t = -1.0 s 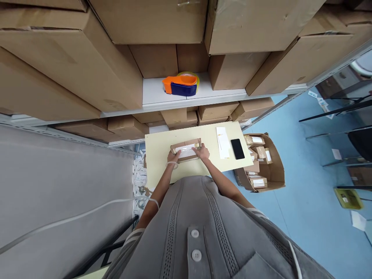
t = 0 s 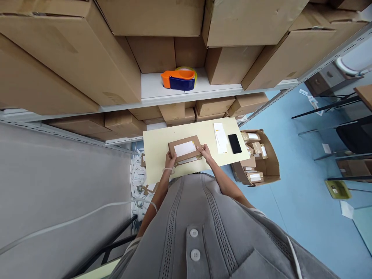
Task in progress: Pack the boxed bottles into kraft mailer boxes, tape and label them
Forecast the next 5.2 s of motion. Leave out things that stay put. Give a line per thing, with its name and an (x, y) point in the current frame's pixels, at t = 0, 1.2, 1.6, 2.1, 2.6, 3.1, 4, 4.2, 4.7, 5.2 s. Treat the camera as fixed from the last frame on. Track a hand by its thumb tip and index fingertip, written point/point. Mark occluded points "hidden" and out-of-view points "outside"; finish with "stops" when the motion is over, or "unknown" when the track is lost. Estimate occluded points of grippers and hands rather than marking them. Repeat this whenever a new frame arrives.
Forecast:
white shipping label: (221, 143) (221, 143) (221, 143) (221, 143) (221, 143) (222, 137) (225, 132) (224, 130) (210, 134) (205, 139)
left hand: (176, 153)/(171, 150) (163, 148)/(170, 149) (168, 147)/(167, 147) (175, 149)/(167, 145) (173, 148)/(167, 145) (173, 151)/(166, 148) (211, 139)/(208, 135) (218, 133)/(212, 130) (201, 134)/(199, 136) (209, 137)/(197, 124)
right hand: (197, 146)/(202, 149) (196, 150)/(198, 143) (202, 142)/(200, 145) (197, 143)/(199, 144) (196, 143)/(197, 144) (219, 143)/(223, 138) (225, 133)/(222, 135) (222, 135)/(218, 134) (207, 137)/(207, 135) (210, 137)/(206, 140)

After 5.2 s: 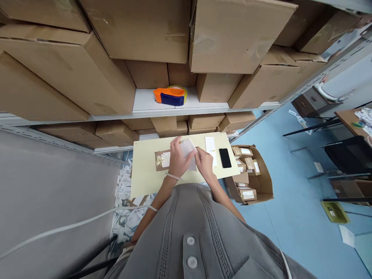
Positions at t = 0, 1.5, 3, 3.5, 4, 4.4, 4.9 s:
white shipping label: (188, 153) (173, 157) (184, 147) (183, 151) (182, 151) (174, 152) (93, 173)
white label sheet: hidden (219, 146) hidden hidden hidden (206, 159) (206, 159)
left hand: (193, 151)/(182, 137) (171, 144)/(174, 147) (185, 151)/(189, 140) (184, 153)/(188, 143) (185, 154)/(188, 143) (176, 150)/(180, 148) (88, 180)/(102, 178)
right hand: (194, 151)/(191, 154) (225, 133)/(222, 134) (187, 147)/(186, 148) (187, 148)/(185, 149) (188, 147)/(186, 151) (181, 150)/(180, 153) (148, 152)/(149, 154)

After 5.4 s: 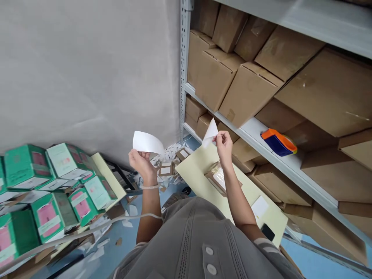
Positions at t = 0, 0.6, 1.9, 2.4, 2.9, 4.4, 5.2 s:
taped kraft mailer box: (221, 180) (221, 180) (221, 180) (221, 180) (221, 180) (233, 195) outside
white shipping label: (148, 143) (151, 143) (229, 175) (225, 180) (224, 180) (233, 196) outside
left hand: (135, 148)/(138, 150) (134, 146)/(140, 149) (223, 170)/(220, 172) (220, 174)/(217, 176) (218, 172)/(215, 169) (226, 195)/(232, 184) outside
right hand: (218, 133)/(217, 136) (183, 137)/(183, 124) (242, 183)/(241, 186) (234, 187)/(233, 190) (234, 188)/(236, 191) (241, 210)/(249, 204) outside

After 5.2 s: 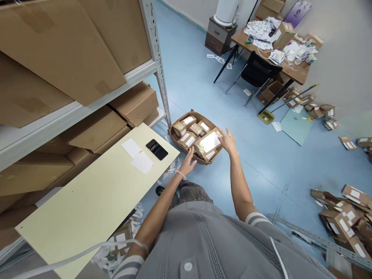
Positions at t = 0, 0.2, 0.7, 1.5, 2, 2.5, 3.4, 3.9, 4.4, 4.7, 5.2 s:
green bottle carton: hidden hidden hidden outside outside outside outside outside (89, 254) (85, 237) (61, 233)
left hand: (197, 161)/(194, 147) (190, 168)/(187, 157) (144, 190)/(143, 184) outside outside outside outside outside (97, 264)/(82, 253) (95, 237)/(71, 233) (42, 250)/(62, 235)
right hand: (220, 136)/(219, 127) (219, 143)/(220, 135) (154, 170)/(149, 167) outside outside outside outside outside/(140, 265) (85, 248)/(87, 250) unknown

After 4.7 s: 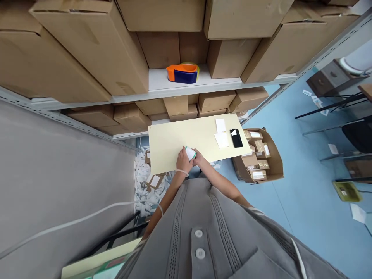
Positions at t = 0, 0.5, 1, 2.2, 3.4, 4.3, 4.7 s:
green bottle carton: (190, 154) (185, 142) (189, 145) (192, 145) (189, 146) (191, 141) (194, 144)
mint green bottle: hidden hidden hidden hidden (189, 145) (205, 135) (196, 130)
left hand: (192, 159)/(185, 147) (178, 143)/(180, 144) (192, 148)/(186, 140) (189, 149)/(190, 142) (192, 151)/(189, 139) (200, 141)/(189, 123) (185, 133)/(179, 118)

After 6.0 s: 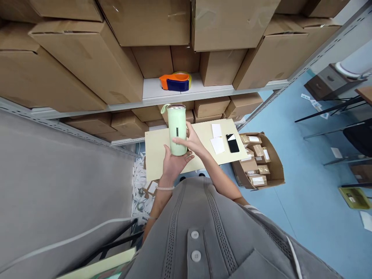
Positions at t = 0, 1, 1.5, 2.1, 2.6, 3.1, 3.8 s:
mint green bottle: (177, 130) (179, 130) (184, 133) (188, 133) (195, 141) (192, 141) (183, 150)
left hand: (168, 142)/(186, 140) (167, 143)/(185, 142) (176, 144)/(191, 153) (173, 144)/(188, 146) (175, 143)/(189, 150) (184, 155)/(181, 146) (185, 157)/(179, 145)
right hand: (176, 138)/(178, 122) (177, 141)/(179, 124) (190, 132)/(175, 134) (192, 131)/(191, 113) (208, 138)/(208, 124) (196, 140)/(202, 127) (182, 154)/(182, 144)

